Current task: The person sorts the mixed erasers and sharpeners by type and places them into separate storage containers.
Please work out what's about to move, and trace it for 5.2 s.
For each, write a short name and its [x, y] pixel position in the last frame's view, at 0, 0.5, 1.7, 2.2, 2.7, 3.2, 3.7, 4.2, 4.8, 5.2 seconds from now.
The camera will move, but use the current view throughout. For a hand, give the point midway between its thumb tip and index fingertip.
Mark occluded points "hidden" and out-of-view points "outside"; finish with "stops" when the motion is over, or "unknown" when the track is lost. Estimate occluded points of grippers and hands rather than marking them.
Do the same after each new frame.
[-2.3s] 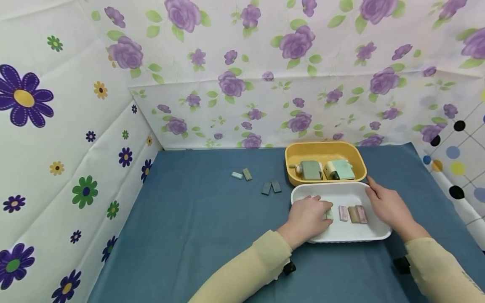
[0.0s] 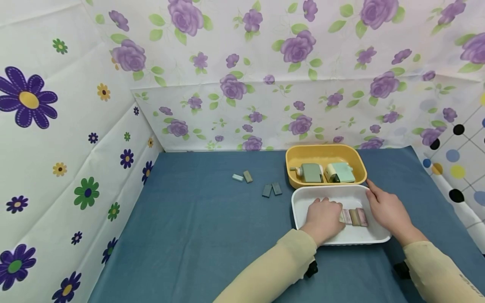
left hand: [336, 218] [337, 215] [317, 197] [291, 188] [271, 184] [258, 184] [249, 183] [256, 187] [267, 190] [267, 190]

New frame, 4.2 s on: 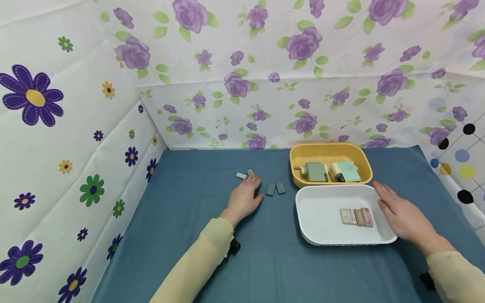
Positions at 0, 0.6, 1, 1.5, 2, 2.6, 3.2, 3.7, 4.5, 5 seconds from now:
dark gray eraser: [271, 189] [272, 189] [271, 189] [271, 190] [270, 190] [270, 190] [272, 188] [284, 184] [328, 210] [336, 217]
left hand: [260, 185] [271, 188] [271, 189] [271, 189] [270, 189] [270, 189] [272, 187] [283, 182] [326, 208] [331, 223]

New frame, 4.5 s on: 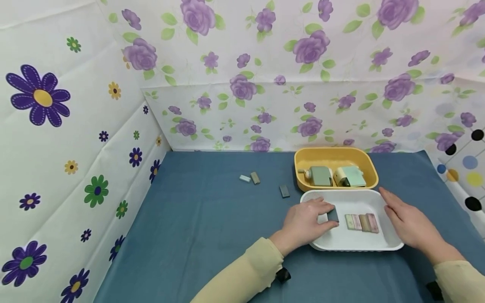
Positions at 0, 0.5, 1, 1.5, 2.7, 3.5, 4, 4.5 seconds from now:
dark gray eraser: [333, 215] [341, 223] [344, 223] [346, 224] [342, 222] stops
left hand: [331, 213] [336, 228] [334, 227] [338, 226] [340, 213] [285, 189] [277, 190] [278, 188]

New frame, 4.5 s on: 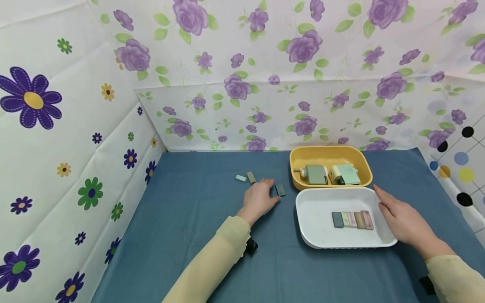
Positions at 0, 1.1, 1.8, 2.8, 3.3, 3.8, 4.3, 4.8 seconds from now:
dark gray eraser: [280, 190] [280, 189] [281, 190] [282, 185] [281, 185] [292, 193] [317, 206] [328, 213]
left hand: [274, 187] [277, 188] [278, 189] [279, 184] [277, 184] [290, 191] [314, 206] [321, 217]

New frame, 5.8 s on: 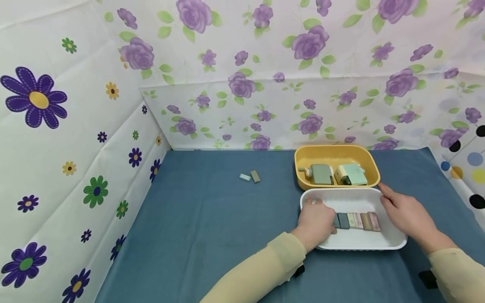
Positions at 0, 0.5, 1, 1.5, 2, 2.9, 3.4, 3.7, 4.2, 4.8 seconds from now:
left hand: [327, 227] [328, 227] [328, 225] [329, 225] [338, 215] [272, 181] [254, 180] stops

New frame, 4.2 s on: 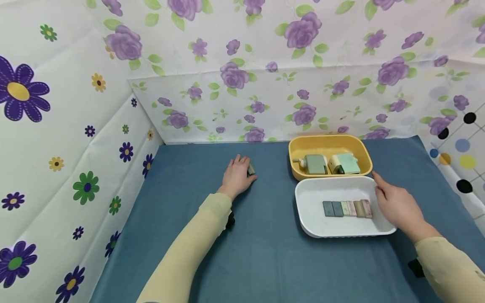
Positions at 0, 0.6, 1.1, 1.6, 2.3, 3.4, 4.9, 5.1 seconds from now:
olive-brown eraser: [251, 169] [251, 171] [252, 171] [256, 175] [275, 184] [303, 196] [321, 209] [322, 210]
left hand: [251, 167] [252, 170] [252, 171] [256, 173] [275, 182] [303, 195] [317, 213] [313, 217]

